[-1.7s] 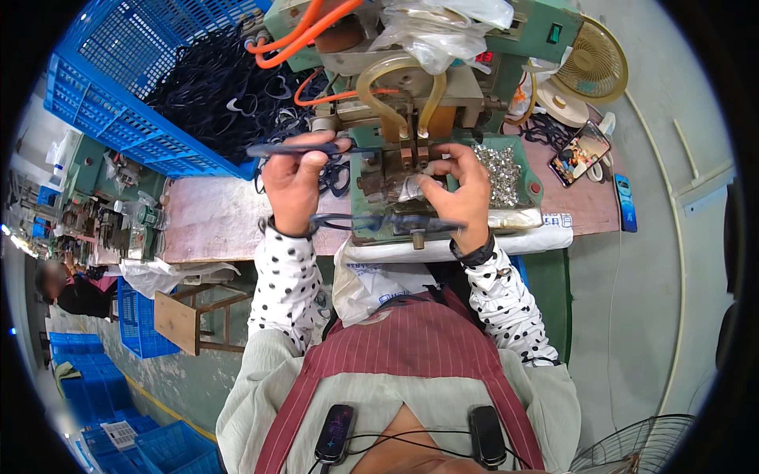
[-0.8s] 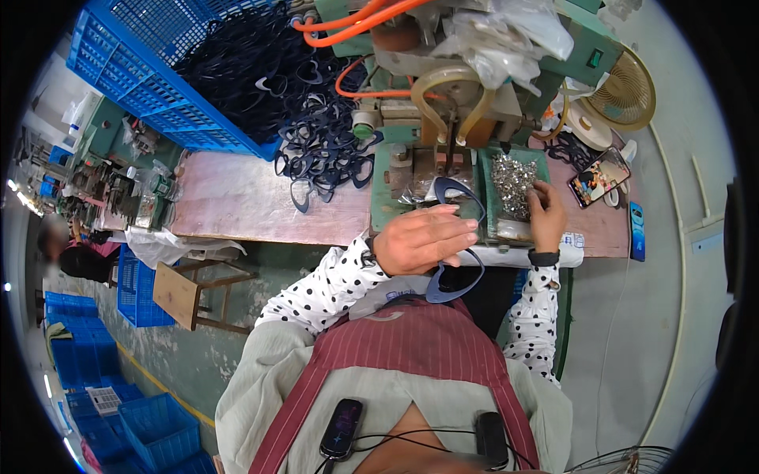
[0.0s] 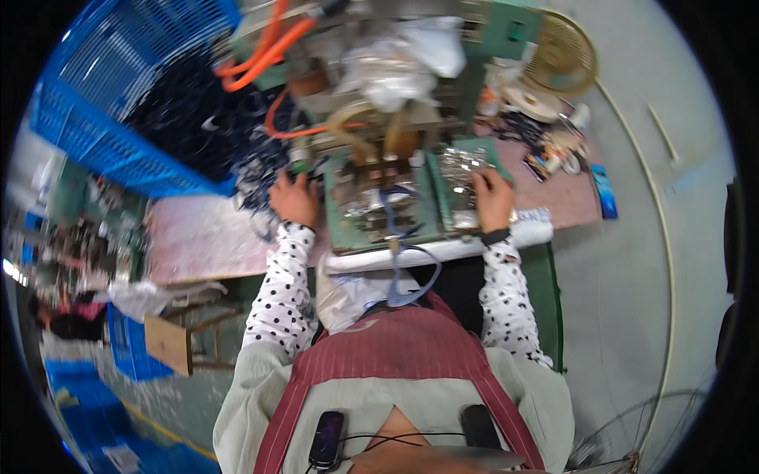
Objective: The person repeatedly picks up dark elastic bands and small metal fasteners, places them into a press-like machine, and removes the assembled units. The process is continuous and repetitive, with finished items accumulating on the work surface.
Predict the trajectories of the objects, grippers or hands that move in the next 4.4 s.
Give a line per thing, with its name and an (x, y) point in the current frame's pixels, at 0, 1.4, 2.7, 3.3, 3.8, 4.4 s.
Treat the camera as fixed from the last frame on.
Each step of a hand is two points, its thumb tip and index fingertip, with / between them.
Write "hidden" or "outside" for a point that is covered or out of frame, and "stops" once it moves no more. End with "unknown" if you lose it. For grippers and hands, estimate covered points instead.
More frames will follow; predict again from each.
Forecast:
dark blue eyeglass-shaped frame: hidden (411, 262) (400, 241) (400, 241) (400, 241) hidden
dark blue eyeglass-shaped frame: hidden hidden hidden hidden (235, 183) (291, 142)
left hand: (314, 185)/(306, 176) (405, 267)/(424, 254) (374, 263)/(368, 240) (260, 211)/(248, 216) (240, 190)/(238, 185) (298, 151)/(304, 142)
right hand: (476, 176)/(478, 175) (396, 182)/(418, 148) (469, 190)/(480, 173) (493, 170)/(494, 167) (477, 166)/(478, 161) (395, 183)/(410, 156)

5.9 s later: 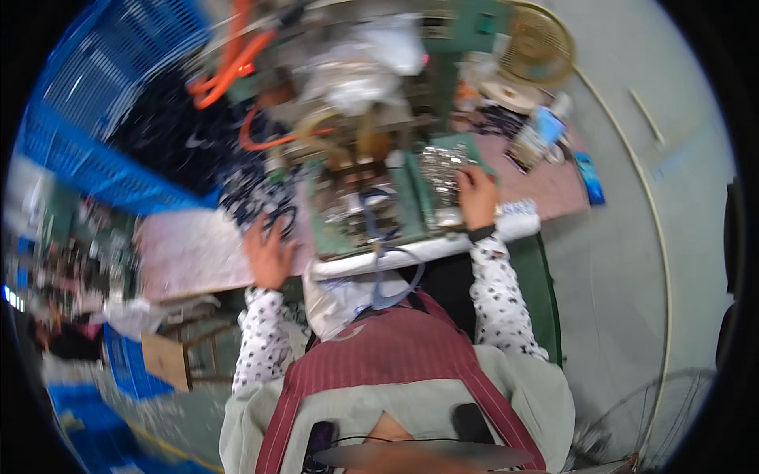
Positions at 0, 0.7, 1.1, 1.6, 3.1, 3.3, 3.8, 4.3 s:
dark blue eyeglass-shaped frame: (383, 246) (383, 246) (405, 262) hidden hidden hidden hidden hidden
dark blue eyeglass-shaped frame: hidden hidden (349, 207) (389, 256) (386, 242) stops
left hand: (291, 243)/(281, 223) (272, 186)/(276, 187) (391, 244)/(396, 221) (388, 263)/(407, 246) (346, 266)/(345, 249) (298, 197)/(293, 190) (284, 216)/(283, 207) (284, 205)/(285, 197)
right hand: (458, 173)/(461, 172) (422, 175)/(418, 166) (385, 193)/(390, 168) (379, 180)/(393, 150) (461, 176)/(465, 172) (465, 175)/(468, 171) (460, 172)/(463, 168) (439, 168)/(437, 160)

